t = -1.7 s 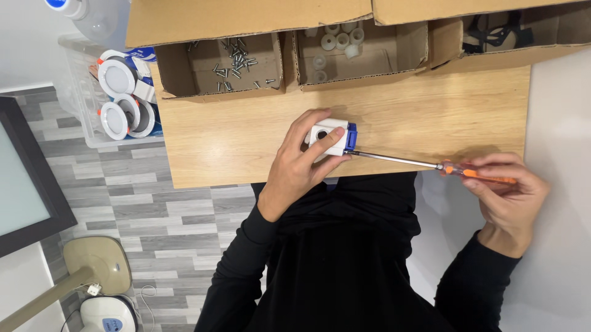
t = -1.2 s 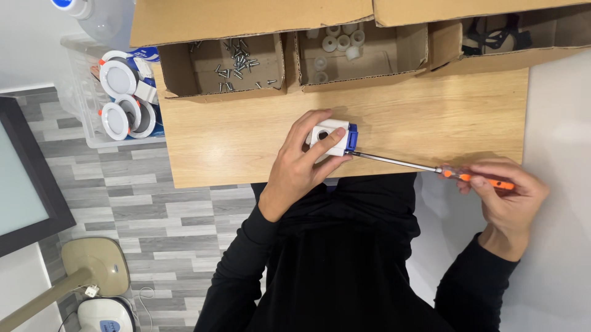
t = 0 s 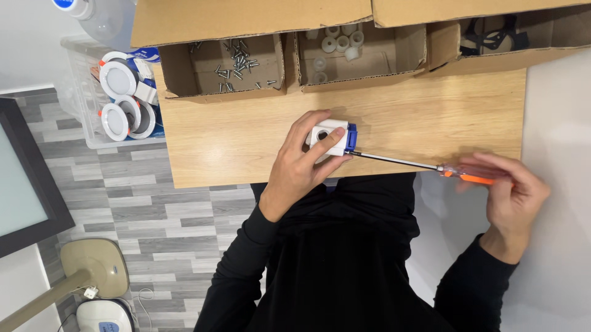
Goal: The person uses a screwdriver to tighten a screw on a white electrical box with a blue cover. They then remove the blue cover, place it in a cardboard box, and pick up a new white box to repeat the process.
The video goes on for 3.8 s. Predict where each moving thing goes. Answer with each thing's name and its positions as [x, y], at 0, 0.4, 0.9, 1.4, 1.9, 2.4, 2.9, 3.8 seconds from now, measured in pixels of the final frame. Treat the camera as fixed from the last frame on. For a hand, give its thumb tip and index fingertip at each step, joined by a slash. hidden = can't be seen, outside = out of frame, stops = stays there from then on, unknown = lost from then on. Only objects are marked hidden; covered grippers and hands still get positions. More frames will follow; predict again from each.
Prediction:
orange-handled screwdriver: [440, 169] [440, 171] [439, 170] [440, 170] [451, 176] [458, 175] [462, 173] [454, 165]
left hand: [352, 156]/[342, 129] [352, 156]/[342, 127] [352, 155]/[342, 128] [353, 155]/[343, 128] [361, 171]/[362, 160] [288, 112]/[271, 114] [267, 96]/[255, 101] [346, 151]/[340, 137]
right hand: [496, 169]/[477, 156] [470, 184]/[484, 170] [474, 166]/[467, 166] [460, 187]/[475, 191] [474, 193]/[492, 197] [482, 192]/[498, 197] [491, 190]/[501, 188] [514, 172]/[514, 164]

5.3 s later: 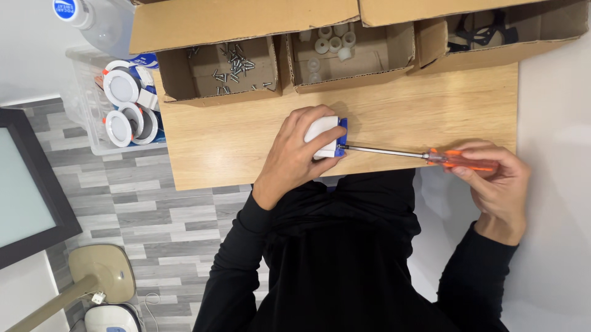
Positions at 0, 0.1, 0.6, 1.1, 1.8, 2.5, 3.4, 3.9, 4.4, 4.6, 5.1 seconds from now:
right hand: [455, 172]/[465, 155] [452, 173]/[466, 158] [457, 169]/[459, 157] [465, 150]/[454, 152] [468, 149]/[449, 157] [466, 166]/[467, 143] [467, 154]/[462, 151] [461, 176]/[475, 148] [462, 167]/[474, 154] [459, 170]/[476, 154] [459, 167]/[467, 156]

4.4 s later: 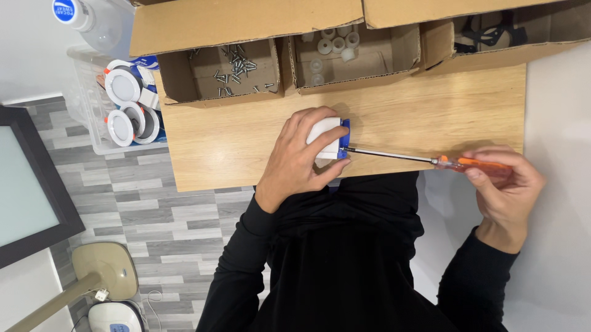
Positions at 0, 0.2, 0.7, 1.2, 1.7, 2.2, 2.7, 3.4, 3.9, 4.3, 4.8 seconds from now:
orange-handled screwdriver: [434, 160] [434, 159] [433, 165] [434, 166] [443, 165] [445, 164] [451, 162] [456, 157] [451, 157] [439, 160] [433, 162]
left hand: [349, 157]/[346, 131] [350, 158]/[346, 129] [350, 158]/[347, 129] [350, 158]/[347, 128] [348, 156]/[355, 139] [346, 146]/[344, 138] [259, 78]/[231, 89] [355, 161]/[338, 119] [353, 156]/[338, 120] [347, 157]/[334, 145] [345, 160]/[338, 146]
right hand: [466, 170]/[479, 158] [463, 174]/[481, 157] [464, 171]/[472, 160] [467, 172]/[464, 162] [475, 183]/[487, 182] [481, 182]/[492, 184] [486, 181]/[501, 181] [518, 169]/[521, 158] [513, 166]/[517, 160] [504, 167]/[501, 159] [496, 166]/[493, 160]

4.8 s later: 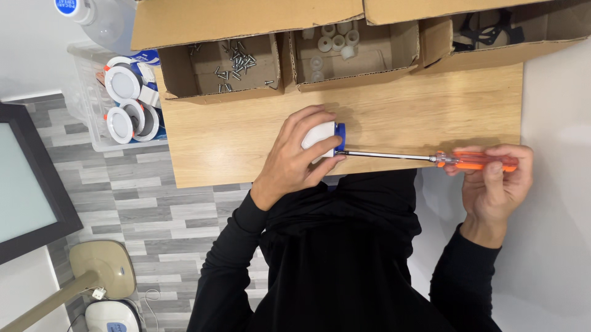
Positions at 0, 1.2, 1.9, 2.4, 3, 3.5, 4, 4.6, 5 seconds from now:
right hand: [495, 162]/[492, 157] [467, 164]/[473, 154] [466, 161]/[472, 148] [476, 151]/[456, 145] [452, 174]/[472, 159] [461, 163]/[464, 152] [484, 160]/[462, 146] [458, 171]/[479, 159] [466, 160]/[469, 149]

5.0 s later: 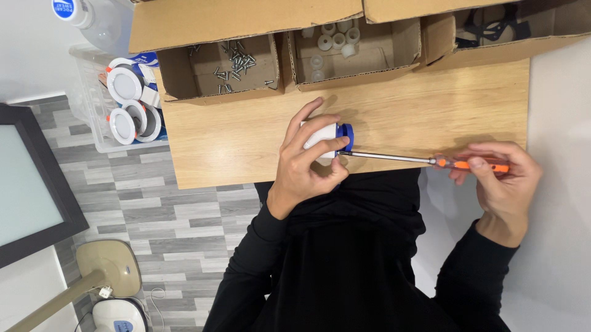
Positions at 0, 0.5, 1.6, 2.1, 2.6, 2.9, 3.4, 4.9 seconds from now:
orange-handled screwdriver: [430, 161] [432, 155] [433, 161] [444, 160] [461, 151] [459, 147] [449, 149] [436, 161]
small silver screw: [339, 152] [339, 153] [340, 152] [347, 149] [293, 101] hidden hidden hidden
left hand: [336, 154]/[346, 144] [336, 153]/[347, 143] [340, 152]/[347, 142] [348, 148]/[346, 141] [298, 106]/[281, 108] [258, 98]/[245, 93] [322, 148]/[310, 131] [344, 157]/[341, 148]
right hand: [470, 159]/[473, 148] [494, 167]/[482, 141] [472, 167]/[475, 156] [485, 171]/[494, 161] [501, 169]/[511, 161] [498, 170]/[508, 163] [480, 169]/[499, 164] [490, 167]/[494, 157]

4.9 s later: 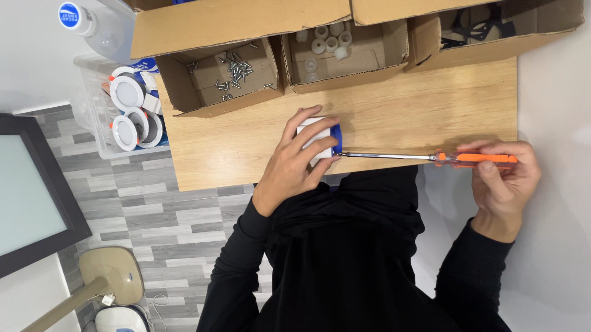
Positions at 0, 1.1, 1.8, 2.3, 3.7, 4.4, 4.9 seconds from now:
right hand: [483, 161]/[487, 152] [461, 165]/[468, 150] [457, 160]/[462, 147] [465, 145]/[459, 145] [466, 139]/[464, 137] [470, 162]/[468, 132] [464, 160]/[484, 147]

